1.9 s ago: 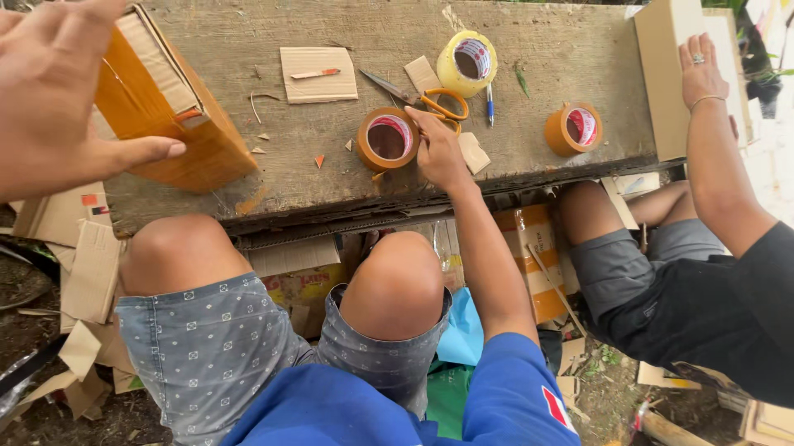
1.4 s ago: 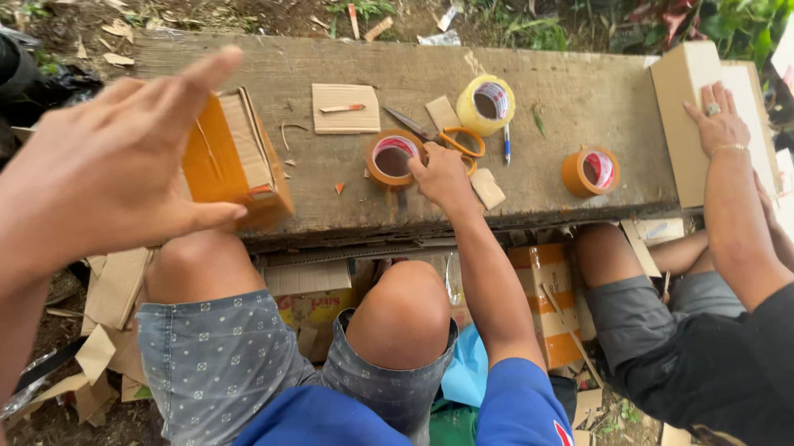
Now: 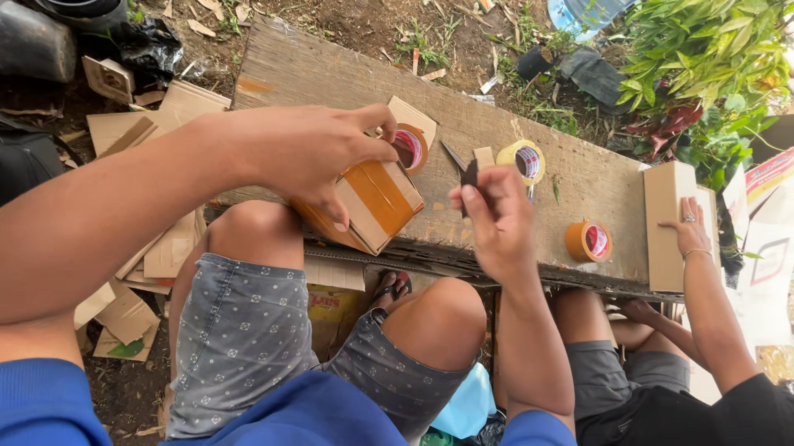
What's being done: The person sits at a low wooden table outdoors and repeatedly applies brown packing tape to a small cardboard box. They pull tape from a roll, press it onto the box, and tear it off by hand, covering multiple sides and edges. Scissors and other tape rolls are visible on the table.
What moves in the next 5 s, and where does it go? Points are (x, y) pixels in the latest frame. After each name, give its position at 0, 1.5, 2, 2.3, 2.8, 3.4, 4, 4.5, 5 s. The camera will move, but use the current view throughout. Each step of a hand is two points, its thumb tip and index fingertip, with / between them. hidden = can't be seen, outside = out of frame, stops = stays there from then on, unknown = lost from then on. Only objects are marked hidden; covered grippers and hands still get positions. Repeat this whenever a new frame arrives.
small taped cardboard box: (366, 204) (345, 178) (361, 167) (362, 176) (370, 169) (357, 150) (304, 133) (321, 184) (310, 118)
thin grey cutter blade: (469, 183) (402, 187) (416, 181) (418, 184) (421, 187) (415, 169) (433, 193) stops
left hand: (332, 226)/(392, 161) (316, 192)/(354, 112) (333, 187)/(361, 111) (335, 186)/(361, 113) (359, 197)/(373, 121) (337, 188)/(345, 92) (301, 174)/(291, 65) (306, 225)/(314, 107) (309, 146)/(279, 58)
right hand: (470, 192)/(474, 187) (356, 225)/(382, 129) (369, 210)/(397, 126) (364, 206)/(394, 133) (372, 207)/(396, 131) (373, 205)/(394, 109) (406, 196)/(426, 156) (330, 223)/(327, 135) (360, 172)/(335, 45)

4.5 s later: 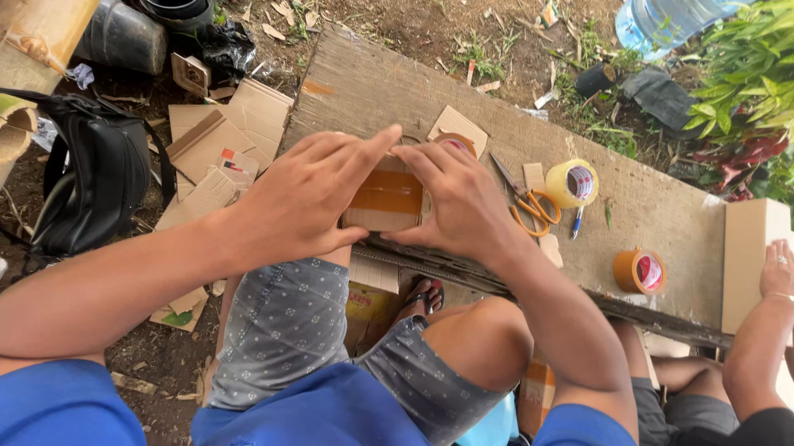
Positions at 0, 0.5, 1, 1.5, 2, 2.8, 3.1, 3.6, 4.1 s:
small taped cardboard box: (385, 198) (379, 131) (350, 116) stops
brown packing tape roll: (455, 147) (455, 147) (457, 158) (534, 234) (551, 241) (523, 253) (494, 247) (480, 252) (489, 228)
left hand: (365, 237)/(393, 125) (377, 159)/(363, 73) (399, 158)/(331, 72) (487, 268)/(500, 195) (485, 263)/(508, 206) (479, 249)/(483, 238) (455, 241)/(460, 232) (450, 245)/(453, 237) (488, 272)/(488, 194)
right hand: (387, 235)/(397, 150) (421, 187)/(415, 62) (464, 183)/(465, 168) (492, 268)/(512, 236) (502, 277)/(524, 239) (506, 282)/(515, 242) (483, 275)/(490, 241) (463, 264)/(474, 223) (514, 212)/(505, 199)

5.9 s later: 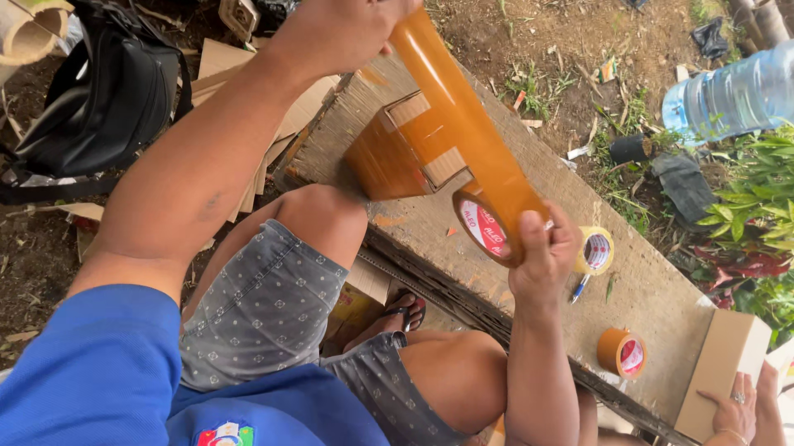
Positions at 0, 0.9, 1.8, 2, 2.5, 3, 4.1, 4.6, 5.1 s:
small taped cardboard box: (403, 149) (403, 149) (403, 149) (403, 149) (403, 149) (403, 149) (436, 148) (422, 148) (431, 137)
brown packing tape roll: (496, 223) (481, 216) (472, 222) (472, 221) (466, 225) (461, 224) (460, 206) (480, 201) (465, 217)
right hand: (531, 214)/(520, 203) (518, 220)/(507, 214) (510, 220)/(495, 219) (505, 219)/(492, 219) (500, 225)/(486, 220) (492, 227)/(476, 227) (491, 206)/(472, 217) (510, 192)/(487, 204) (489, 204)/(471, 217)

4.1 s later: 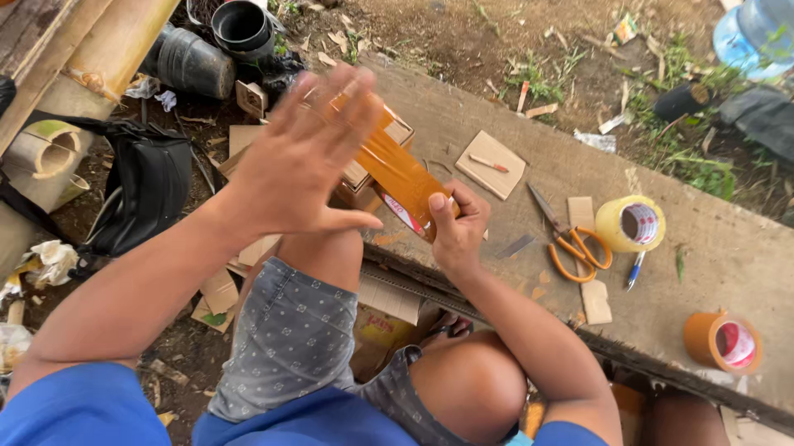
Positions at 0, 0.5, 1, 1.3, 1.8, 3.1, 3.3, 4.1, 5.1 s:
small taped cardboard box: (368, 159) (365, 163) (362, 150) (366, 149) (366, 153) (359, 135) (358, 135) (337, 151) (356, 150)
brown packing tape roll: (413, 204) (406, 193) (403, 212) (404, 205) (400, 216) (405, 217) (403, 218) (410, 224) (375, 239)
left hand: (373, 211)/(360, 98) (369, 181)/(376, 91) (367, 192)/(365, 86) (364, 187)/(361, 88) (361, 188)/(364, 88) (367, 184)/(409, 143) (368, 186)/(414, 147) (381, 195)/(412, 164) (331, 119)/(350, 102)
right hand: (438, 196)/(435, 211) (427, 177)/(420, 195) (417, 194)/(415, 211) (417, 188)/(415, 210) (420, 206)/(417, 221) (421, 194)/(415, 213) (414, 193)/(407, 209) (347, 198)/(365, 112) (395, 124)/(375, 85)

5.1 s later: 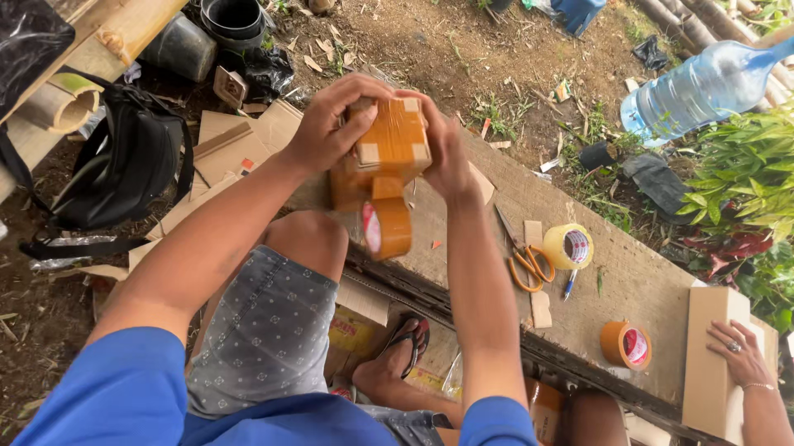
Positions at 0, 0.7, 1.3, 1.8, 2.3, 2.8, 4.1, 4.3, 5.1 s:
brown packing tape roll: (386, 227) (363, 221) (359, 220) (354, 219) (349, 216) (352, 219) (357, 223) (361, 225) (347, 362)
thin grey cutter blade: (481, 252) (481, 252) (481, 252) (481, 252) (473, 250) (453, 211) (395, 181) hidden hidden
left hand: (376, 114)/(389, 104) (387, 103)/(388, 103) (361, 243)/(345, 189) (355, 253)/(362, 190) (357, 251)/(355, 186) (359, 253)/(363, 189) (364, 256)/(374, 192) (367, 256)/(371, 195) (338, 386)/(394, 361)
right hand: (429, 131)/(399, 96) (367, 177)/(436, 103) (374, 185)/(432, 100) (458, 189)/(465, 173) (487, 261)/(491, 252) (480, 243)/(471, 224) (375, 184)/(414, 182) (370, 176)/(405, 179) (448, 208)/(471, 192)

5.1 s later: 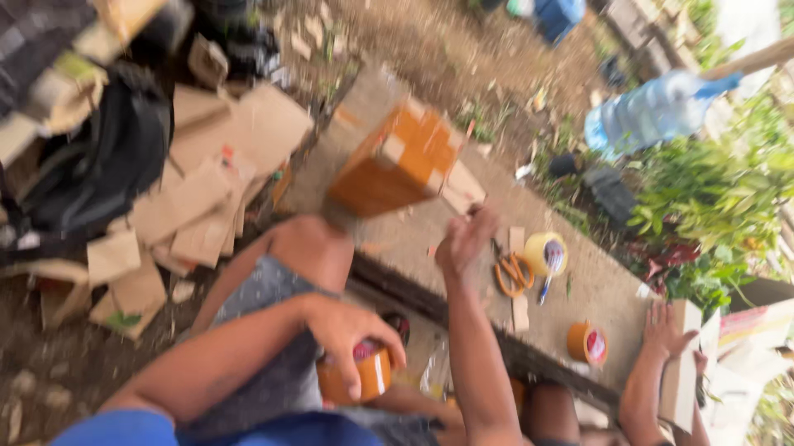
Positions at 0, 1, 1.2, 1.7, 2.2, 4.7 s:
small taped cardboard box: (397, 159) (381, 165) (390, 176) (399, 186) (398, 198) (413, 181)
brown packing tape roll: (355, 373) (344, 388) (346, 384) (350, 373) (348, 367) (429, 262)
left hand: (352, 399)/(398, 369) (343, 411)/(385, 391) (345, 403)/(390, 381) (345, 392)/(393, 367) (346, 389)/(392, 363) (441, 104)/(426, 93)
right hand: (451, 221)/(467, 205) (384, 176)/(437, 112) (400, 187)/(455, 114) (417, 222)/(434, 136) (403, 248)/(433, 155) (451, 262)/(430, 261)

